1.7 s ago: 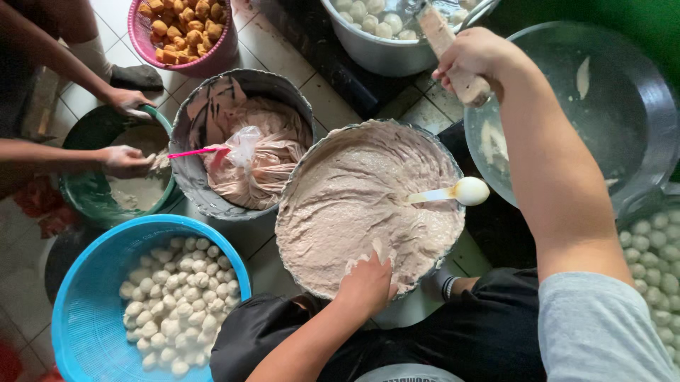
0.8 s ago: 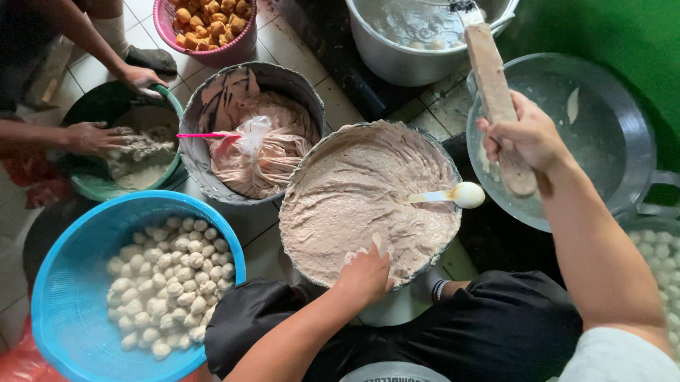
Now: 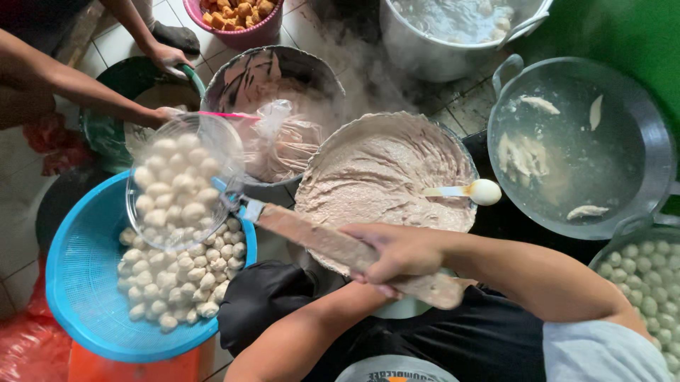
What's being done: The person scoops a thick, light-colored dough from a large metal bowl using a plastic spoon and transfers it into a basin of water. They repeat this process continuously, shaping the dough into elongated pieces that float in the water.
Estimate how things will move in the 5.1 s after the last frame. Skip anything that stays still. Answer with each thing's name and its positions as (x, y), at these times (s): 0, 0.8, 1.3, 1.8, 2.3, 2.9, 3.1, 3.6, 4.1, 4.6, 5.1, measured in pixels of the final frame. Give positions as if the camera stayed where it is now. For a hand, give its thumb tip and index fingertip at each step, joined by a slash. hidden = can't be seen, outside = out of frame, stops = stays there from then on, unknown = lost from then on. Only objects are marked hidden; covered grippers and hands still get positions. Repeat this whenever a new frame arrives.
wire skimmer with wooden handle: (258, 212) (236, 208) outside (527, 25) (484, 36) (473, 26) (472, 22) (526, 3) (344, 134) (194, 241) (366, 190)
left hand: (414, 290)/(413, 274) (410, 295)/(406, 276) (404, 290)/(399, 265) (407, 287)/(400, 267) (406, 286)/(400, 264) (409, 288)/(401, 265) (408, 284)/(402, 261) (402, 273)/(401, 255) (408, 275)/(409, 261) (402, 284)/(402, 264) (388, 273)/(392, 248)
right hand: (372, 284)/(332, 253) (368, 273)/(329, 227) (533, 83)/(549, 46) (547, 63)/(541, 72) (549, 55)/(512, 58) (490, 87)/(476, 59) (489, 93)/(476, 63) (556, 115)/(537, 80) (488, 212)/(453, 228) (292, 290)/(256, 252) (449, 313)/(413, 248)

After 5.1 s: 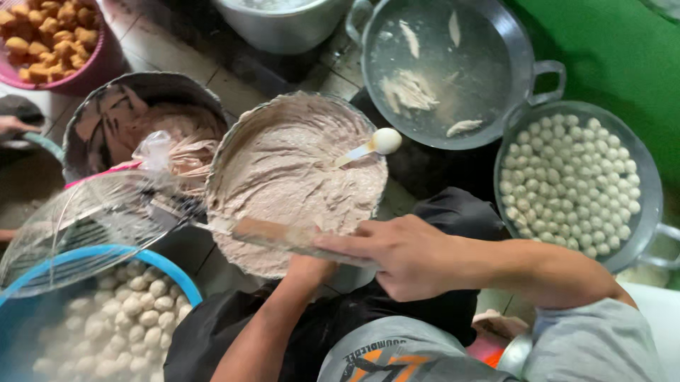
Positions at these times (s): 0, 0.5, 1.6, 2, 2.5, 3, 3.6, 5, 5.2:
wire skimmer with wooden handle: (218, 226) (609, 146) (593, 198) stops
white plastic spoon: (372, 146) (372, 146) (372, 146) (338, 153) (416, 89) (447, 108) (373, 159) (382, 184) (405, 166)
left hand: (341, 249)/(332, 226) (330, 236)/(309, 217) (322, 234)/(304, 209) (297, 215)/(277, 195) (293, 188)/(271, 173) (348, 181)/(339, 183) (310, 166)/(321, 152) (297, 160)/(283, 149) (319, 160)/(296, 154)
right hand: (381, 271)/(315, 238) (569, 241)/(601, 203) (410, 158)/(402, 142) (359, 155)/(344, 148) (425, 105)/(426, 99) (450, 107)/(457, 101) (383, 159)/(386, 155) (382, 185)/(376, 174) (406, 170)/(403, 160)

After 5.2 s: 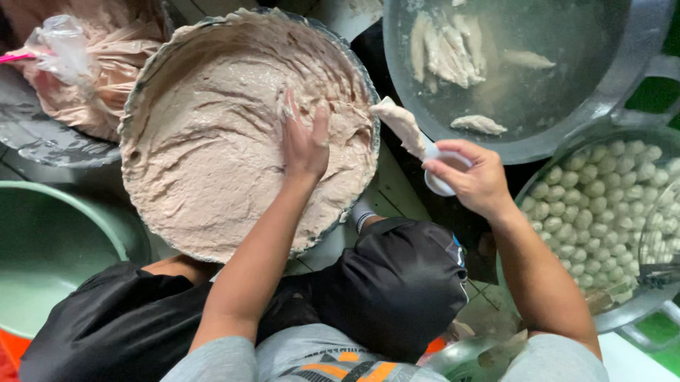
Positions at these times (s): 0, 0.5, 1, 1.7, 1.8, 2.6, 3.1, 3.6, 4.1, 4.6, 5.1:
white plastic spoon: (429, 152) (478, 112) (427, 129) (372, 140) (371, 145) (467, 110) (425, 112) (351, 123) (342, 136) (365, 160) (450, 122)
left hand: (324, 113)/(297, 90) (337, 126)/(326, 140) (319, 100)/(340, 92) (308, 122)/(328, 81) (306, 111)/(320, 77) (343, 134)/(332, 148) (319, 111)/(339, 104) (277, 135)/(280, 81) (280, 116)/(295, 81) (271, 102)/(266, 74) (230, 128)/(216, 105)
right hand: (430, 167)/(432, 150) (493, 124)/(498, 122) (435, 143)/(442, 140) (383, 161)/(383, 141) (383, 168)/(381, 144) (484, 122)/(488, 122) (435, 127)/(445, 118) (361, 142)/(365, 128) (358, 163)/(350, 134) (366, 165)/(357, 140) (449, 131)/(446, 104)

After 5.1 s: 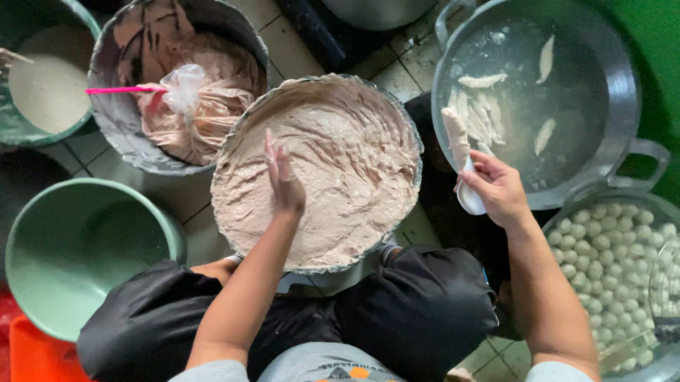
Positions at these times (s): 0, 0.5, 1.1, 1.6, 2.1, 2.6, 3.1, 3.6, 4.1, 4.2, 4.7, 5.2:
white plastic spoon: (465, 168) (522, 147) (552, 131) (395, 165) (390, 164) (440, 180) (534, 119) (420, 162) (396, 155) (393, 159) (425, 192) (535, 128)
left hand: (279, 150)/(268, 132) (339, 165)/(325, 169) (381, 178)/(374, 179) (344, 160)/(350, 131) (343, 155)/(353, 129) (349, 122)/(339, 105) (385, 160)/(369, 173) (341, 148)/(366, 137) (346, 155)/(356, 126) (348, 149)/(357, 123) (366, 123)/(363, 104) (388, 164)/(370, 170)
right hand: (464, 175)/(462, 152) (518, 150)/(528, 137) (556, 152)/(561, 152) (403, 184)/(408, 175) (399, 192)/(398, 167) (440, 188)/(438, 166) (539, 135)/(545, 132) (428, 176)/(431, 164) (403, 177)/(404, 159) (402, 181)/(402, 162) (426, 196)/(420, 181) (535, 147)/(542, 143)

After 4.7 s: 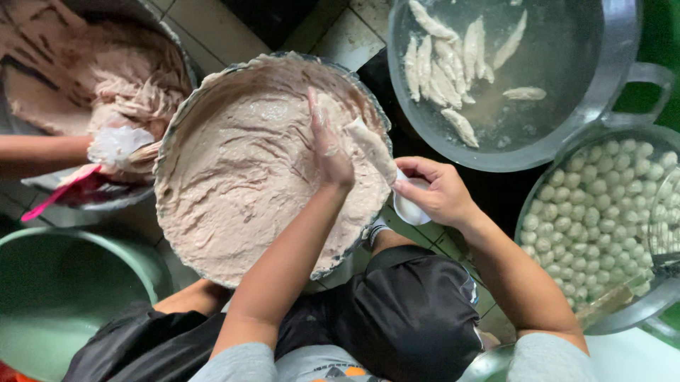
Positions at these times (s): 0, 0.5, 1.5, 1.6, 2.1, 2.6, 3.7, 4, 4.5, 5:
white plastic spoon: (396, 178) (514, 74) (367, 145) (364, 144) (377, 185) (483, 124) (376, 168) (385, 140) (387, 189) (500, 93)
left hand: (315, 114)/(312, 87) (355, 148)/(339, 155) (307, 161)/(309, 114) (304, 164)/(310, 114) (299, 124)/(307, 97) (353, 156)/(335, 150) (327, 142)/(333, 109) (333, 147)/(340, 105) (312, 117)/(320, 94) (364, 154)/(350, 164)
right hand: (398, 183)/(390, 166) (517, 96)/(524, 90) (377, 165)/(381, 149) (376, 165)/(376, 148) (375, 195)/(372, 167) (476, 126)/(484, 103) (384, 184)/(381, 160) (396, 167)/(397, 143) (386, 199)/(385, 169) (499, 113)/(506, 96)

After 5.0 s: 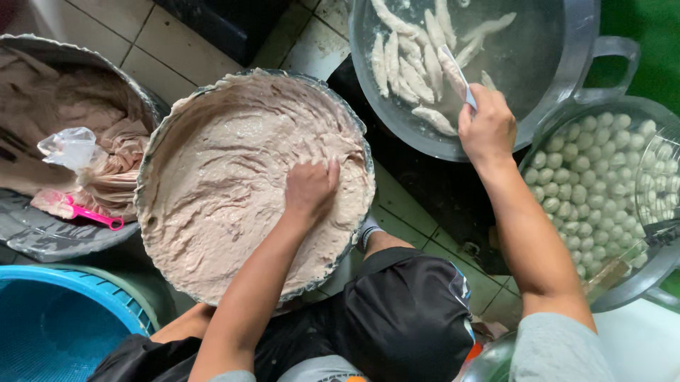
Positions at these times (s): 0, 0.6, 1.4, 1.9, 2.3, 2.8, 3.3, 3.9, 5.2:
white plastic spoon: (463, 85) (422, 112) (338, 174) (421, 127) (407, 126) (390, 124) (332, 157) (323, 183) (462, 67)
left hand: (338, 163)/(327, 174) (335, 158)/(340, 159) (277, 158)/(292, 127) (326, 160)/(300, 149) (310, 171)/(307, 174) (307, 152)/(318, 155) (267, 182)/(273, 135) (255, 158)/(260, 126) (335, 172)/(332, 175)
right hand: (466, 105)/(470, 87) (426, 132)/(431, 116) (355, 199)/(348, 175) (420, 131)/(423, 110) (479, 106)/(477, 95) (397, 138)/(401, 123) (346, 176)/(344, 156) (339, 205)/(328, 181) (481, 87)/(480, 83)

